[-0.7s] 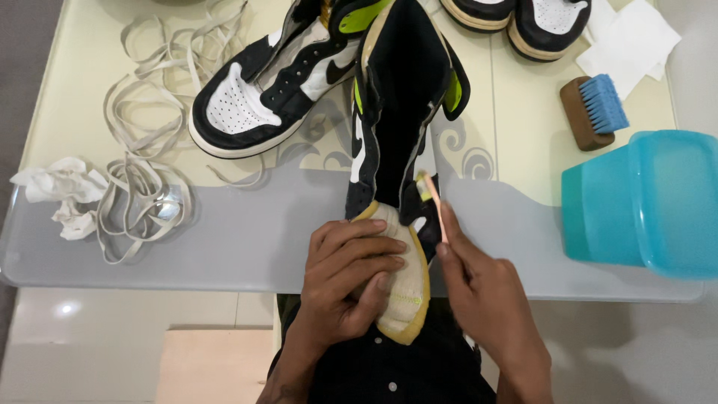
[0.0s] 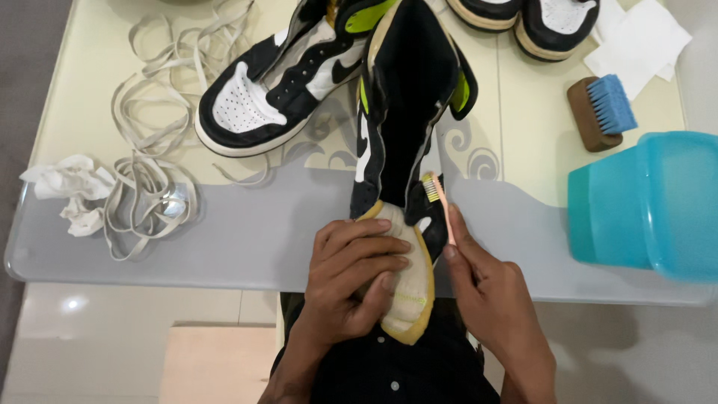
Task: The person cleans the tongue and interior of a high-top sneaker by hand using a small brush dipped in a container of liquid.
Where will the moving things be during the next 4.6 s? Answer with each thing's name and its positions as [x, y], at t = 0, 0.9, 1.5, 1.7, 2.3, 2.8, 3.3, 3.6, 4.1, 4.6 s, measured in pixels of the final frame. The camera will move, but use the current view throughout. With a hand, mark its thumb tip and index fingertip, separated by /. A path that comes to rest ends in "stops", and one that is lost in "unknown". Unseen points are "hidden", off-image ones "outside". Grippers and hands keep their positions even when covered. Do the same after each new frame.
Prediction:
pink toothbrush: [444, 206] [441, 236] [443, 231] [442, 215] [445, 210] [440, 211] [438, 217] [443, 227] [494, 237] [594, 256]
left hand: [390, 271]/[406, 266] [393, 270]/[407, 265] [392, 270]/[407, 265] [391, 270]/[407, 265] [393, 269]/[407, 264] [392, 270]/[407, 265] [392, 269]/[407, 264] [391, 270]/[408, 263] [427, 284]/[431, 275] [585, 311]/[593, 308]
right hand: [452, 255]/[453, 205] [453, 290]/[451, 238] [454, 285]/[453, 233] [450, 276]/[450, 220] [450, 264]/[453, 210] [448, 263]/[447, 211] [446, 267]/[445, 218] [454, 279]/[451, 230] [505, 299]/[508, 245] [593, 325]/[604, 265]

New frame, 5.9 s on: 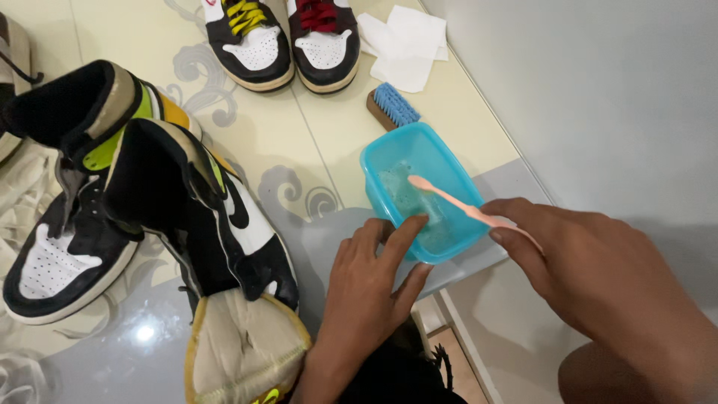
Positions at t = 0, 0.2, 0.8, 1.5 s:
pink toothbrush: [462, 206] [441, 220] [432, 211] [481, 224]
left hand: [428, 263]/[422, 219] [429, 265]/[413, 207] [423, 263]/[406, 209] [421, 267]/[404, 209]
right hand: [499, 238]/[487, 216] [469, 234]/[467, 227] [448, 214]/[494, 243] [506, 284]/[497, 244]

